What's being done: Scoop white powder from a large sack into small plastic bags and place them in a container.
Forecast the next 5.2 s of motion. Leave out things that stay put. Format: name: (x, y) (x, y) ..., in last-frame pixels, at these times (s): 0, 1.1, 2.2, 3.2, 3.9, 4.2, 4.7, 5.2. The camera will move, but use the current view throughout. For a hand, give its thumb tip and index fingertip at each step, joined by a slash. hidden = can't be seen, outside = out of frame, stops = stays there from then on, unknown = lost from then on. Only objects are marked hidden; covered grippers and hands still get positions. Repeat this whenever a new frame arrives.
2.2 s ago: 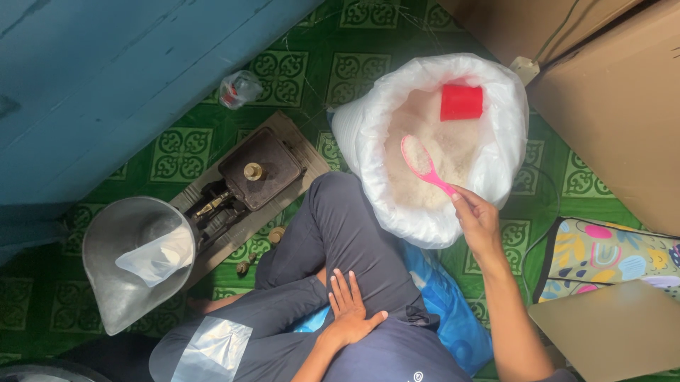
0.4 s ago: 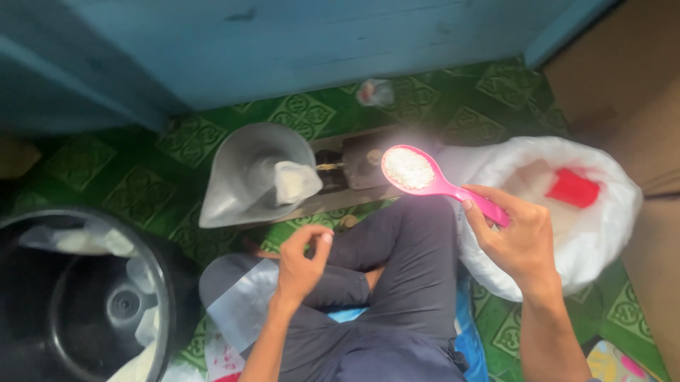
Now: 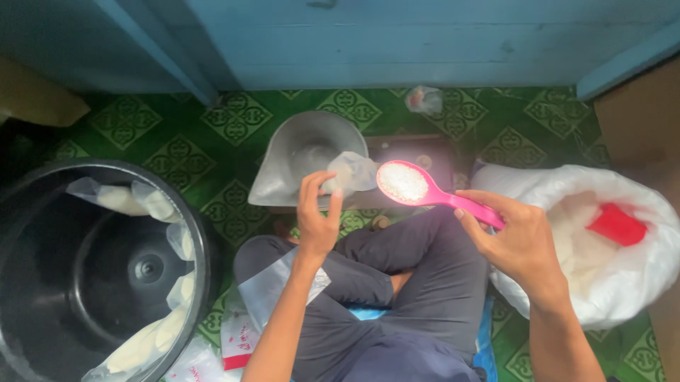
pink plastic spoon: (433, 194) (380, 185) (365, 179) (365, 181) (367, 179) (379, 182) (486, 194) (617, 246)
left hand: (337, 189)/(334, 175) (327, 175)/(342, 150) (325, 178)/(342, 152) (326, 179)/(342, 152) (331, 180)/(347, 155) (329, 179)/(342, 150) (349, 207)/(357, 169) (472, 315)/(464, 280)
right hand: (462, 213)/(457, 194) (402, 195)/(401, 183) (380, 180)/(384, 175) (374, 185)/(381, 181) (377, 184)/(382, 178) (393, 189)/(396, 181) (513, 224)/(515, 203) (626, 276)/(633, 264)

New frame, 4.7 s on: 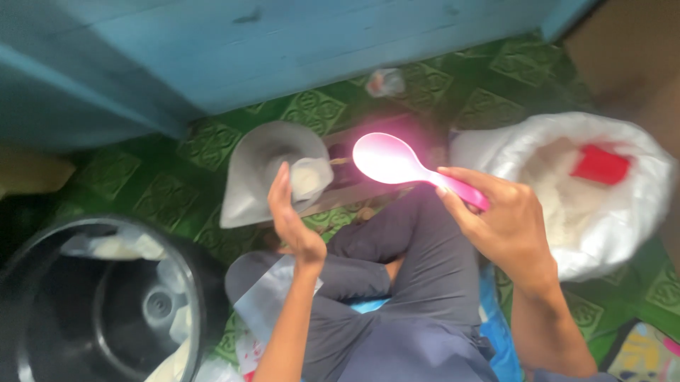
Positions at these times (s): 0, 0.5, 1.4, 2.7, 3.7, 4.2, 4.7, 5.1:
pink plastic spoon: (414, 171) (583, 189) (542, 188) (572, 205) (585, 193) (516, 175) (383, 186) (331, 179)
left hand: (285, 213)/(289, 173) (460, 287)/(447, 254) (463, 306)/(453, 260) (463, 307)/(452, 261) (465, 305)/(457, 258) (418, 249)/(422, 232) (291, 221)/(302, 214) (265, 199)/(272, 172)
right hand: (445, 195)/(444, 174) (596, 218)/(604, 204) (542, 212)/(539, 195) (590, 229)/(579, 224) (604, 222)/(607, 212) (549, 196)/(550, 184) (411, 196)/(408, 180) (352, 181)/(354, 172)

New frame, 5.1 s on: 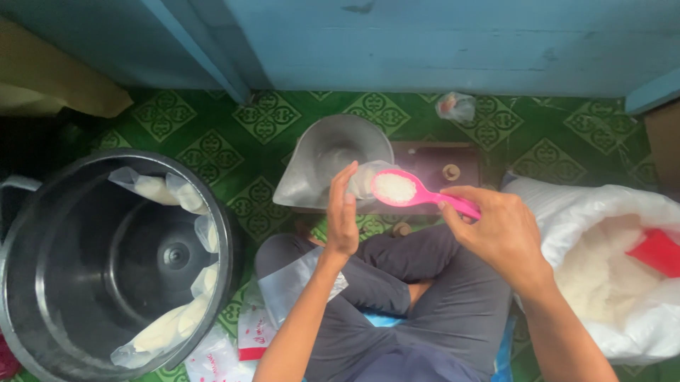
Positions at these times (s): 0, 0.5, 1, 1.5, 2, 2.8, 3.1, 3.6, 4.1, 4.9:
pink plastic spoon: (420, 194) (397, 182) (392, 184) (387, 193) (411, 194) (478, 263) (484, 313) (502, 379) outside outside
left hand: (348, 195)/(357, 170) (346, 190)/(366, 160) (344, 190)/(365, 159) (345, 189)/(365, 158) (314, 218)/(339, 176) (315, 323)/(290, 304) (312, 349)/(284, 332) outside/(281, 378) (290, 360)/(261, 350) outside/(266, 379)
right hand: (444, 204)/(444, 195) (413, 188)/(417, 183) (406, 191)/(413, 187) (398, 207)/(404, 204) (429, 210)/(435, 194) (504, 288)/(506, 272) (510, 340)/(514, 323) outside outside outside

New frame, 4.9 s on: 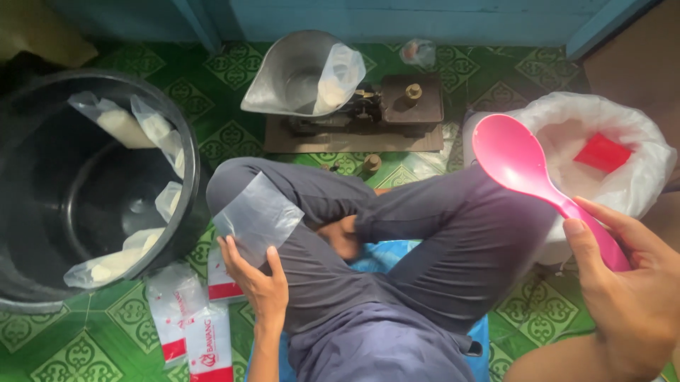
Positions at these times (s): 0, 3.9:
pink plastic spoon: (544, 187) (588, 104)
left hand: (270, 249)/(229, 239) (335, 167)/(305, 155)
right hand: (575, 215)/(582, 199) (612, 122)/(617, 113)

